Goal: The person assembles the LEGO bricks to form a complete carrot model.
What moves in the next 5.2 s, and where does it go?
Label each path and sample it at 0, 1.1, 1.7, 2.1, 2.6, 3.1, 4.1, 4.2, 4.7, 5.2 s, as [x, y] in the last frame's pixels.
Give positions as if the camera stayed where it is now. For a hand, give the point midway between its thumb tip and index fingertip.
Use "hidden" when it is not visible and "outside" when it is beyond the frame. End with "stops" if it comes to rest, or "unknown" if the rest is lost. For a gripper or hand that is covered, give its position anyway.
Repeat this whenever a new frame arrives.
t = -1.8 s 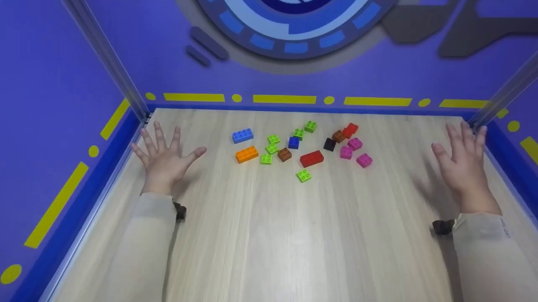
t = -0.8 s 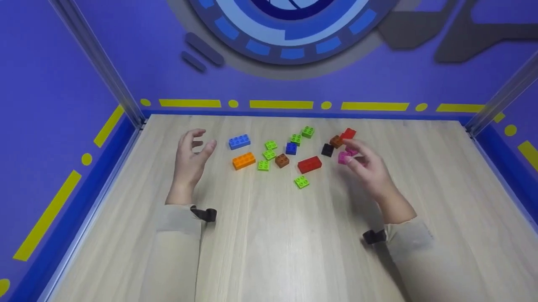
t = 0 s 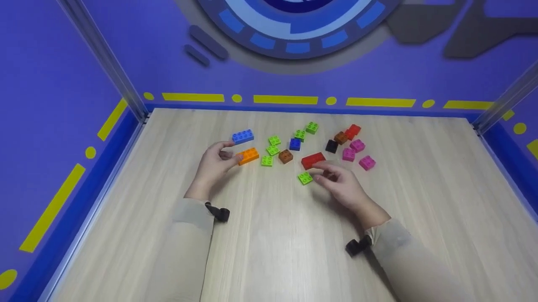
lime green square brick: [305, 178] [311, 184] [308, 185] [309, 184] [308, 185] [307, 188] stops
long orange brick: [247, 156] [247, 156] [251, 151] [266, 154] [291, 166] [304, 178] [308, 184] stops
left hand: [241, 153] [244, 161] [247, 158] [263, 160] [286, 170] [299, 181] [304, 187] stops
right hand: [315, 174] [311, 189] [312, 188] [313, 188] [314, 183] [313, 184] [311, 188] stops

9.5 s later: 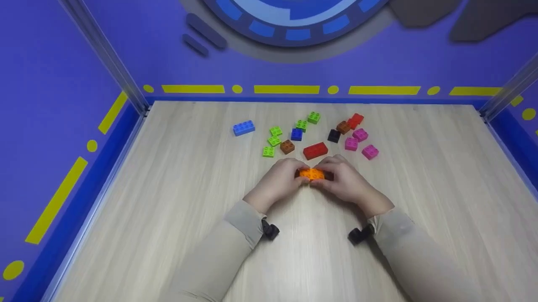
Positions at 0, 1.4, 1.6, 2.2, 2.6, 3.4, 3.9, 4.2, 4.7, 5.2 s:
long light blue brick: [244, 128] [244, 127] [244, 127] [248, 126] [266, 131] [292, 156] [299, 170] stops
left hand: [312, 178] [238, 130] [240, 132] [246, 133] [263, 139] [286, 162] [294, 174] [295, 176] [302, 179] [304, 176]

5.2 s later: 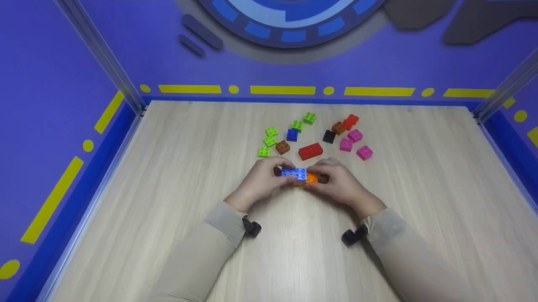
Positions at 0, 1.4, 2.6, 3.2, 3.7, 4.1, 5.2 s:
long red brick: [310, 151] [310, 151] [310, 151] [319, 152] [325, 156] [321, 164] [320, 173]
right hand: [307, 182] [311, 176] [314, 153] [320, 156] [326, 161] [322, 169] [319, 177]

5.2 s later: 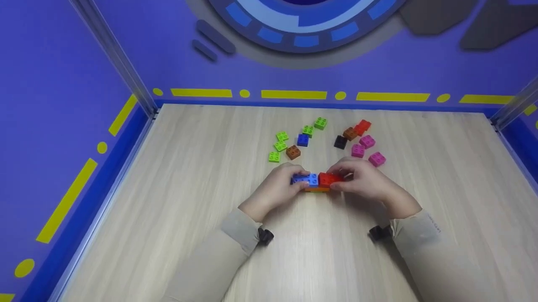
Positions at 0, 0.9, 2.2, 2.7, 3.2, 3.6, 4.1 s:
left hand: [312, 183] [312, 182] [296, 154] [299, 154] [299, 157] [299, 157] [303, 162]

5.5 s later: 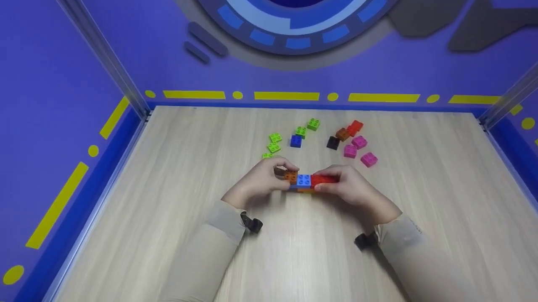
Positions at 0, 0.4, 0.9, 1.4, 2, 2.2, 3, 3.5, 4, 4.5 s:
pink square brick: [369, 159] [369, 159] [369, 159] [369, 159] [369, 159] [369, 159] [369, 159] [369, 159] [362, 153] [344, 159]
right hand: [316, 185] [316, 184] [316, 184] [317, 184] [316, 183] [321, 176] [367, 154] [369, 159] [363, 155] [345, 161]

